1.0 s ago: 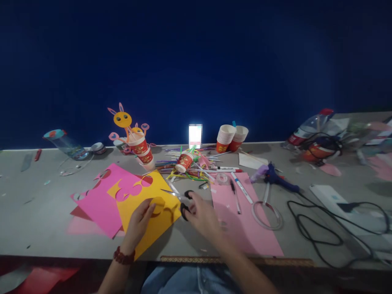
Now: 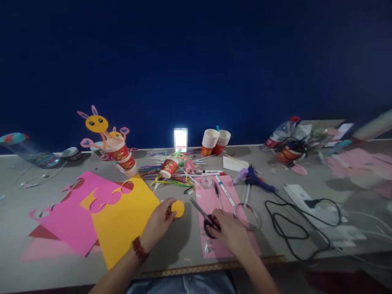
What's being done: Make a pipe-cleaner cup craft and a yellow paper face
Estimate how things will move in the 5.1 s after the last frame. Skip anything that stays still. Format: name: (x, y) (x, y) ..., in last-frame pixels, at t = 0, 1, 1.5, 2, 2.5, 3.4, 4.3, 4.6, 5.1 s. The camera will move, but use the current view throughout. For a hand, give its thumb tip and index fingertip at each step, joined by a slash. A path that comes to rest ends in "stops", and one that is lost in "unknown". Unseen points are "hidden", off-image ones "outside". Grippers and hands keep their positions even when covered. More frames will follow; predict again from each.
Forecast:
white marker with blue tip: (227, 195) (228, 189) (214, 221) (207, 220) (209, 201) (195, 207) stops
white marker cap: (218, 179) (218, 179) (206, 200) (186, 235) (180, 217) (172, 195) stops
left hand: (175, 211)/(178, 202) (179, 214)/(178, 197) (187, 226)/(187, 227) (182, 225)/(177, 247) (170, 196)/(169, 197) (176, 226)/(180, 219) stops
right hand: (213, 226)/(214, 222) (228, 198)/(228, 200) (192, 213)/(197, 224) (204, 203)/(205, 220) (194, 196)/(195, 203) (184, 207)/(185, 209) stops

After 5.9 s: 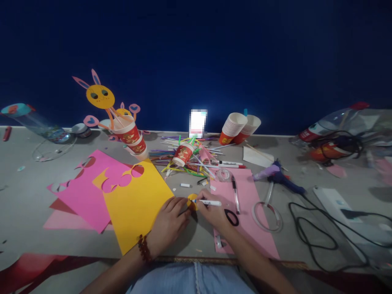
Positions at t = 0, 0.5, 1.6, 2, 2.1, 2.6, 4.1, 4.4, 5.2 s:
white marker with blue tip: (209, 203) (209, 201) (208, 202) (208, 202) (208, 202) (209, 202) (209, 202) (209, 202) (221, 201)
right hand: (199, 200)/(199, 204) (199, 199)/(199, 202) (197, 200)/(197, 203) (198, 199)/(198, 203) (198, 200)/(198, 203) (198, 199)/(198, 203) (199, 200)/(199, 204) (198, 200)/(199, 204) (208, 198)/(209, 202)

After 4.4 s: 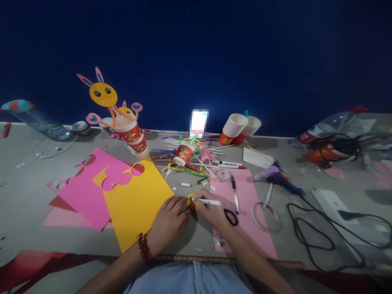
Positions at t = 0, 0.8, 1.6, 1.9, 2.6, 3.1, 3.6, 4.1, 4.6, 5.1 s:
white marker with blue tip: (209, 202) (220, 200) (216, 202) stops
right hand: (198, 199)/(198, 203) (208, 197)/(208, 202) (205, 198)/(205, 203) (205, 198)/(204, 203) (204, 198)/(204, 202) (203, 199)/(203, 203) (204, 201)/(204, 204) (205, 201)/(205, 204) stops

